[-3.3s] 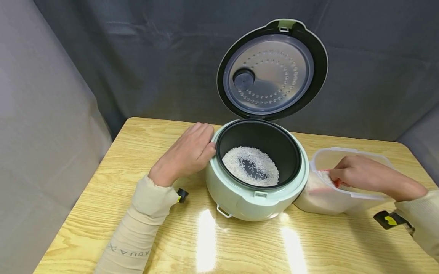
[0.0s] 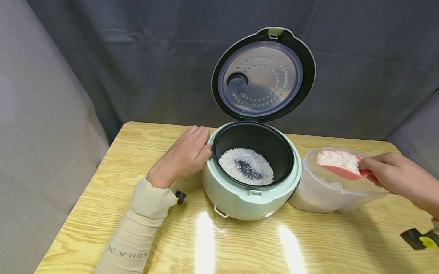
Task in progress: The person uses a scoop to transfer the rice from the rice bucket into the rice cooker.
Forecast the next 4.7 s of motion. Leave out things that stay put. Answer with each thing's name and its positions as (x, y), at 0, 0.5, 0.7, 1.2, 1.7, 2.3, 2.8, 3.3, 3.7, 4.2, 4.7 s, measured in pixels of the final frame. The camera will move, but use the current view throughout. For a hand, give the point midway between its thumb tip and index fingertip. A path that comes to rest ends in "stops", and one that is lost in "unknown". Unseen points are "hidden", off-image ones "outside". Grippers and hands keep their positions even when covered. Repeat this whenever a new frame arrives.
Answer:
pink plastic rice scoop: (342, 164) (346, 161) (343, 161) (328, 160) (311, 155) (288, 154) (279, 152) (277, 151) (275, 149) stops
right hand: (366, 169) (365, 170) (364, 169) (351, 166) (333, 162) (311, 159) (304, 157) (302, 156) (298, 155) (298, 153) (295, 151)

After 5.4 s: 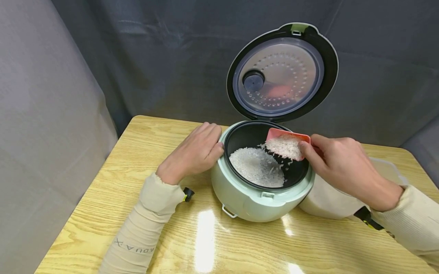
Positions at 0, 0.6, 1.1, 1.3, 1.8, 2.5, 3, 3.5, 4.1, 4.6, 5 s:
pink plastic rice scoop: (289, 143) (288, 139) (289, 139) (290, 140) (296, 141) (318, 140) (342, 142) (354, 153) (365, 164) (358, 175) (348, 181)
right hand: (313, 153) (312, 153) (313, 153) (314, 151) (320, 153) (346, 156) (372, 157) (384, 163) (394, 173) (392, 180) (374, 182)

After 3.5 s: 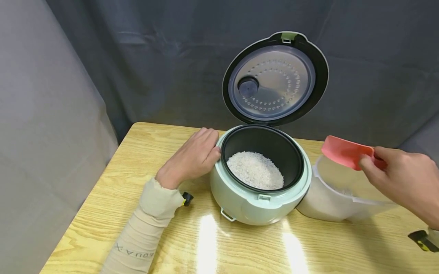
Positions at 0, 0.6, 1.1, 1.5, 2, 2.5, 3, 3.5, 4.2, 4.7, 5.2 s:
pink plastic rice scoop: (348, 154) (359, 165) (354, 176) (344, 182) (341, 185) (336, 185) (335, 185) (333, 184) stops
right hand: (378, 164) (388, 173) (386, 180) (369, 182) (357, 185) (350, 187) (348, 189) unknown

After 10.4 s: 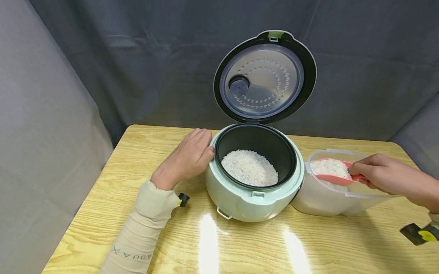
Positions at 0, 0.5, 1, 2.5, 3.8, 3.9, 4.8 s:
pink plastic rice scoop: (334, 172) (339, 171) (345, 169) (326, 150) (300, 141) (299, 140) (292, 137)
right hand: (354, 174) (362, 173) (366, 174) (345, 157) (321, 145) (321, 145) (315, 139)

